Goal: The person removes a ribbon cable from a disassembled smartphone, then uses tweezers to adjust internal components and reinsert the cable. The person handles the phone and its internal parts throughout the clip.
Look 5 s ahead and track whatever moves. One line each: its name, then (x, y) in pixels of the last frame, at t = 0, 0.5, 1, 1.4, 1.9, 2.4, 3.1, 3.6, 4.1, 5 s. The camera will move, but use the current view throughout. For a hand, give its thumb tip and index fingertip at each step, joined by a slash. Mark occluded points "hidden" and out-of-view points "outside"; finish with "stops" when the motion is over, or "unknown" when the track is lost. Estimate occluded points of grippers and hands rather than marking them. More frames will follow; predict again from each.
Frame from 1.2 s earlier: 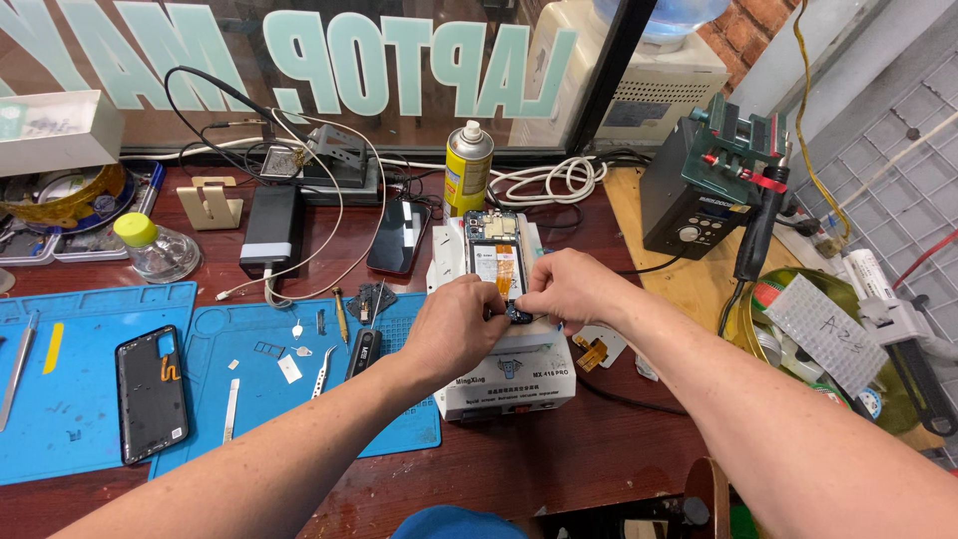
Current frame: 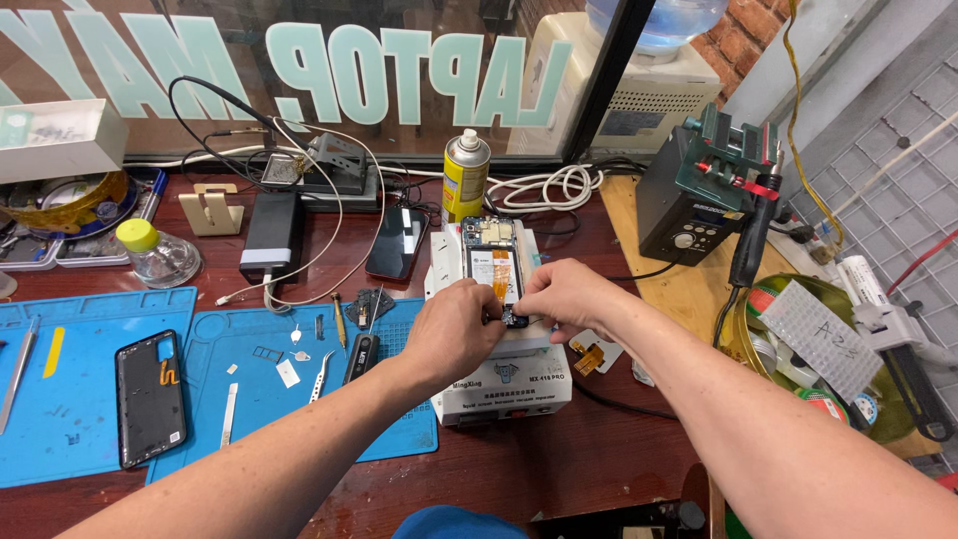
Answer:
disassembled smartphone: (493, 271) (493, 271) (493, 271) (491, 276) (494, 269) (495, 245) (422, 251) (402, 206) (405, 239) (366, 261)
left hand: (498, 328)/(492, 321) (499, 328)/(492, 318) (500, 321)/(493, 317) (470, 298)/(465, 302) (483, 299)/(477, 300) (474, 265)/(473, 261) (405, 195)/(464, 197) (376, 189)/(428, 207) (381, 213)/(433, 217) (357, 227)/(394, 235)
right hand: (517, 310)/(533, 309) (515, 312)/(531, 309) (522, 307)/(531, 305) (525, 292)/(521, 291) (523, 289)/(529, 278) (516, 243)/(506, 241) (443, 240)/(436, 239) (407, 252)/(409, 216) (415, 224)/(422, 223) (392, 230)/(396, 243)

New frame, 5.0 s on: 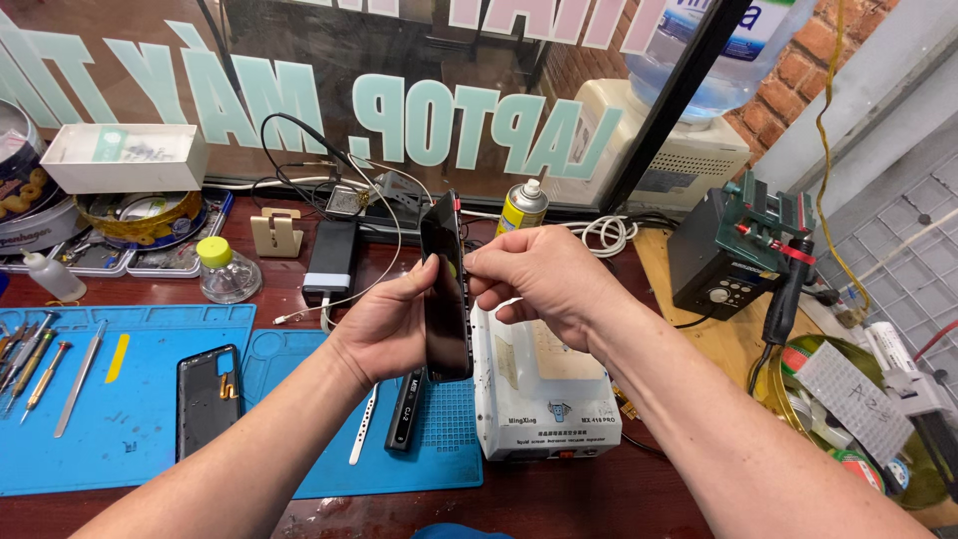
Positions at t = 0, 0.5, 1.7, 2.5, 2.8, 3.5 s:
disassembled smartphone: (446, 287) (449, 282) (484, 291) stops
left hand: (429, 254)/(461, 264) (434, 253)/(469, 267) (467, 261)/(486, 270) (468, 264)/(495, 273) stops
right hand: (469, 260)/(469, 272) (471, 258)/(471, 270) (510, 265)/(509, 273) stops

